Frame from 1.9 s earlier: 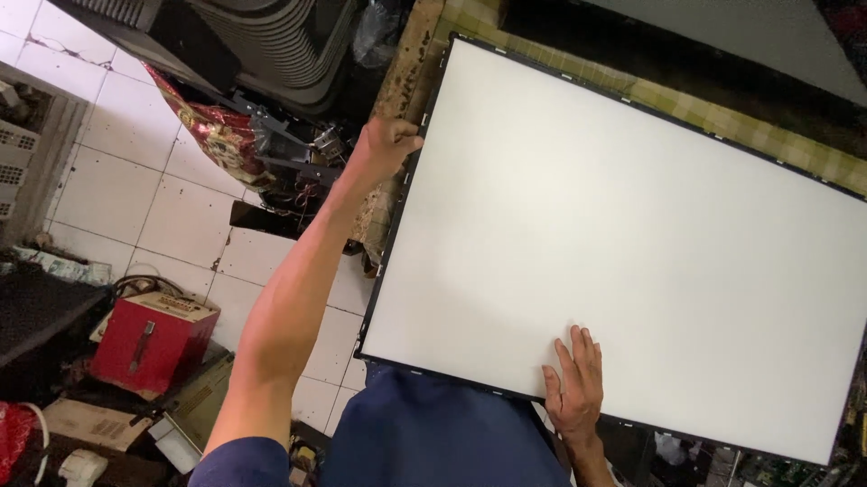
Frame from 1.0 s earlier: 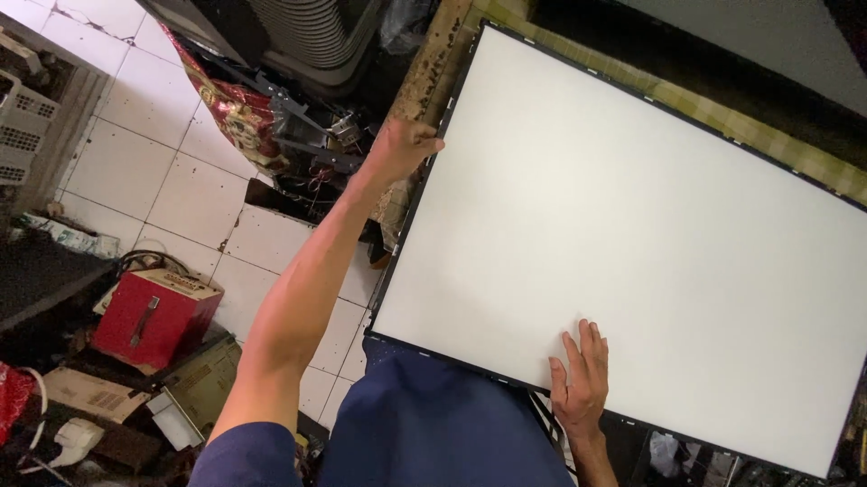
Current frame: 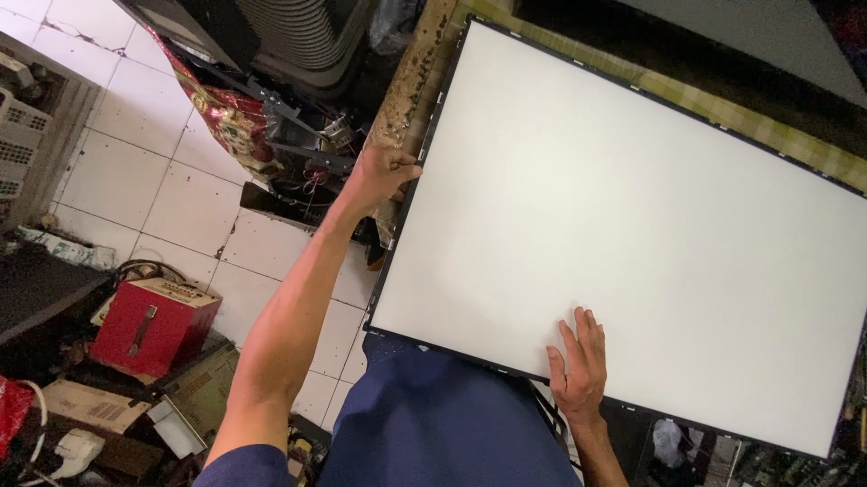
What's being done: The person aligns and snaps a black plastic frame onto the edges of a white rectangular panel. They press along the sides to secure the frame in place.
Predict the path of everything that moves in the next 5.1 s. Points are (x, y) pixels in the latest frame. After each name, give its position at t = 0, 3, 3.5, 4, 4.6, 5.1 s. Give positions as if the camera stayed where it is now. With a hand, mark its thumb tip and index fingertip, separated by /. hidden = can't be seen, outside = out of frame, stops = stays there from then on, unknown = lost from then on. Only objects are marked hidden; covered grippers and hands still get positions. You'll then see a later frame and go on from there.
black plastic frame around white panel: (618, 243) (704, 260) (708, 267) (586, 266) (616, 236) (584, 263)
right hand: (553, 348)/(562, 323) (834, 319)/(813, 317) (823, 333)/(804, 330) (802, 363)/(787, 359) (741, 269)/(743, 256) (579, 343)/(576, 332)

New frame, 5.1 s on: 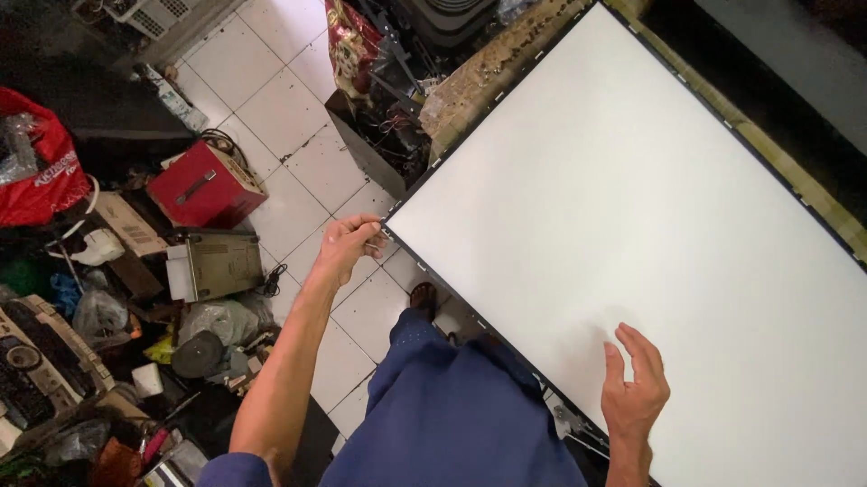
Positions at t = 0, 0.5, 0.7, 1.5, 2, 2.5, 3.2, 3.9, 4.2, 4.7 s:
black plastic frame around white panel: (664, 277) (678, 307) (689, 298) (684, 292) (681, 295) stops
left hand: (378, 224)/(384, 225) (409, 197)/(411, 197) (411, 188)/(419, 190) (402, 189)/(408, 194) (406, 187)/(406, 192) (399, 191)/(405, 191) (403, 188)/(406, 191) (404, 190)/(404, 192) (401, 193)/(403, 192) (405, 186)/(407, 194)
right hand: (612, 344)/(617, 332) (605, 365)/(609, 352) (618, 365)/(624, 354) (594, 371)/(599, 360) (577, 381)/(590, 370) stops

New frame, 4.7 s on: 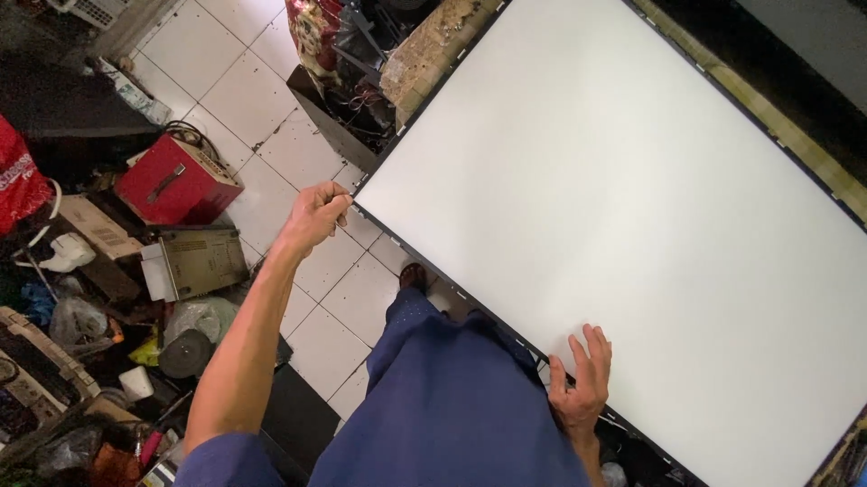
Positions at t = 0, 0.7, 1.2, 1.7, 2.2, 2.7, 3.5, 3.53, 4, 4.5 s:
black plastic frame around white panel: (637, 252) (634, 251) (633, 251) (635, 251) (638, 246) (650, 234) (641, 233) (641, 235) (650, 233) (650, 230)
left hand: (346, 199)/(351, 206) (341, 203)/(349, 204) (342, 199)/(349, 203) (354, 191)/(346, 203) (379, 167)/(374, 162) (404, 136)/(403, 144) (431, 94)/(406, 115) (429, 97)/(409, 116) (454, 65)/(445, 84) (467, 37)/(460, 43)
right hand: (556, 355)/(571, 338) (554, 355)/(569, 337) (553, 355)/(569, 337) (553, 354)/(569, 336) (556, 355)/(573, 337) (558, 357)/(572, 337) (564, 343)/(588, 327) stops

